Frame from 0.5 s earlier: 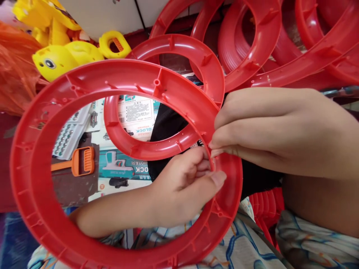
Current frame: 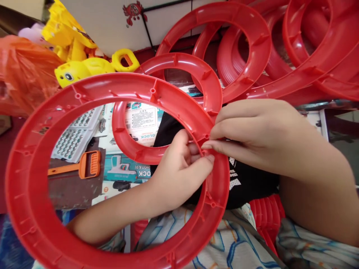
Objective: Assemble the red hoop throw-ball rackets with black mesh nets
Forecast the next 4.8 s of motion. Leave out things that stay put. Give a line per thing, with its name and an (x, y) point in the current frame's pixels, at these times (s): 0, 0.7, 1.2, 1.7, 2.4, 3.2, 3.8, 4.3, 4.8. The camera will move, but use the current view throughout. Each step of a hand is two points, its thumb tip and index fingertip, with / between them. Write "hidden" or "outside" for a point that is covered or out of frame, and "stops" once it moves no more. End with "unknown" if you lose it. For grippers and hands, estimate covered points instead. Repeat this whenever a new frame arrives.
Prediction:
large red hoop with wired module: (118, 172) (123, 174) (129, 174) (127, 175) (131, 178) (131, 180) (128, 181) hidden hidden
left hand: (217, 156)/(207, 136) (209, 198)/(217, 166) (224, 197)/(222, 159) (219, 184)/(213, 179) (227, 179)/(219, 168) (218, 187)/(214, 177) (222, 165)/(214, 164) unknown
right hand: (208, 137)/(220, 142) (209, 149)/(210, 162) (208, 145)/(214, 155) unknown

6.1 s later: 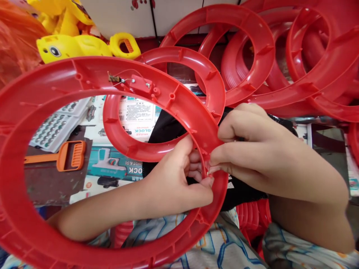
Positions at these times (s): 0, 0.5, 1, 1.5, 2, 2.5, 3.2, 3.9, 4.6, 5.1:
large red hoop with wired module: (107, 166) (108, 160) (108, 165) (111, 168) (105, 169) (117, 173) (114, 176) (120, 176) (120, 179) (121, 180)
left hand: (219, 187)/(215, 156) (215, 182)/(215, 159) (211, 181)/(208, 155) (222, 189)/(214, 161) (216, 176)/(217, 173) (229, 180)/(223, 158) (217, 178)/(208, 173) (229, 175)/(223, 161) (218, 194)/(219, 184) (229, 161)/(224, 159)
right hand: (215, 148)/(216, 162) (214, 150)/(223, 167) (218, 144)/(213, 154) (209, 143)/(211, 152) (218, 142)/(215, 149) (219, 141)/(213, 150) (223, 142)/(216, 144) (219, 135)/(212, 139) stops

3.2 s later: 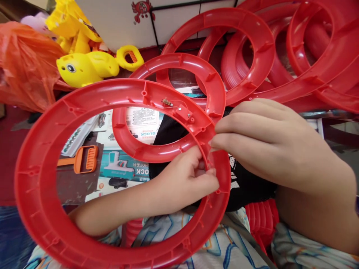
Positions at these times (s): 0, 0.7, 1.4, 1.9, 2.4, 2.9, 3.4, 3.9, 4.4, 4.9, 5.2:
large red hoop with wired module: (123, 175) (128, 175) (128, 177) (129, 178) (130, 180) (133, 182) (131, 182) (127, 184) (120, 181) (116, 177) (119, 176)
left hand: (221, 177)/(211, 172) (231, 173)/(225, 160) (222, 192)/(222, 182) (230, 159)/(226, 157) (228, 164)/(223, 161) (229, 160)/(224, 153) (227, 166)/(224, 158) (226, 166)/(224, 157) (216, 159)/(215, 150) (220, 159)/(216, 147) (220, 160)/(216, 152)
right hand: (222, 141)/(217, 143) (218, 134)/(213, 139) (222, 131)/(214, 140) (220, 132)/(215, 138) (222, 129)/(216, 140) (222, 128)/(217, 136) (217, 131)/(211, 139) (219, 141)/(211, 136) (218, 146)/(218, 152) (216, 150)/(213, 163) (210, 141)/(209, 147)

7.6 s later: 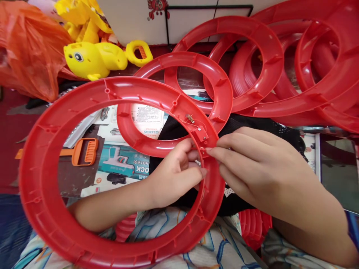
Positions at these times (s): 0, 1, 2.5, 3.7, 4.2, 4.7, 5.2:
large red hoop with wired module: (122, 173) (213, 50) (212, 156) (232, 188) (202, 160) (209, 149) (205, 145)
black Throw Ball mesh net: hidden (223, 161) outside hidden hidden hidden hidden
left hand: (210, 172)/(213, 146) (155, 127)/(179, 142) (142, 142)/(115, 120) unknown
right hand: (214, 159)/(210, 154) outside unknown

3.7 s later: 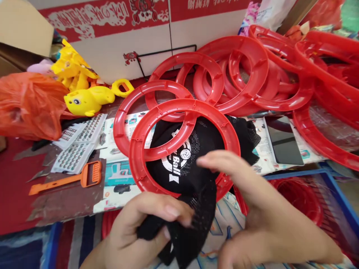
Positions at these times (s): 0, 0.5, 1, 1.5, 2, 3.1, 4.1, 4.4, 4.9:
large red hoop with wired module: (185, 153) (185, 154) (190, 145) (184, 142) (184, 142) (186, 143) (186, 144) (183, 141) (183, 142)
black Throw Ball mesh net: hidden hidden (282, 144) (183, 185) (180, 154) (182, 137) stops

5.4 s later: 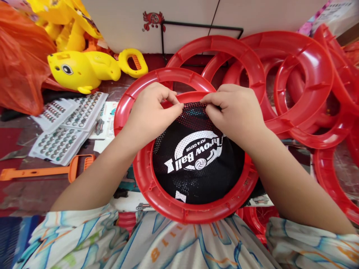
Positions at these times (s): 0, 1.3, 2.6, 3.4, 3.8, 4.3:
large red hoop with wired module: (196, 157) (198, 156) (211, 162) (213, 158) stops
black Throw Ball mesh net: (197, 153) (200, 154) (212, 159) (211, 155) stops
left hand: (178, 105)/(178, 108) (185, 113)/(197, 103) (175, 115)/(178, 100) (202, 105)/(198, 111) (203, 105)/(198, 112) (198, 108)/(195, 112)
right hand: (209, 103)/(199, 104) (209, 105)/(207, 108) (225, 115)/(222, 114) (218, 108)/(206, 111) (220, 110)/(208, 114) (217, 113)/(207, 113)

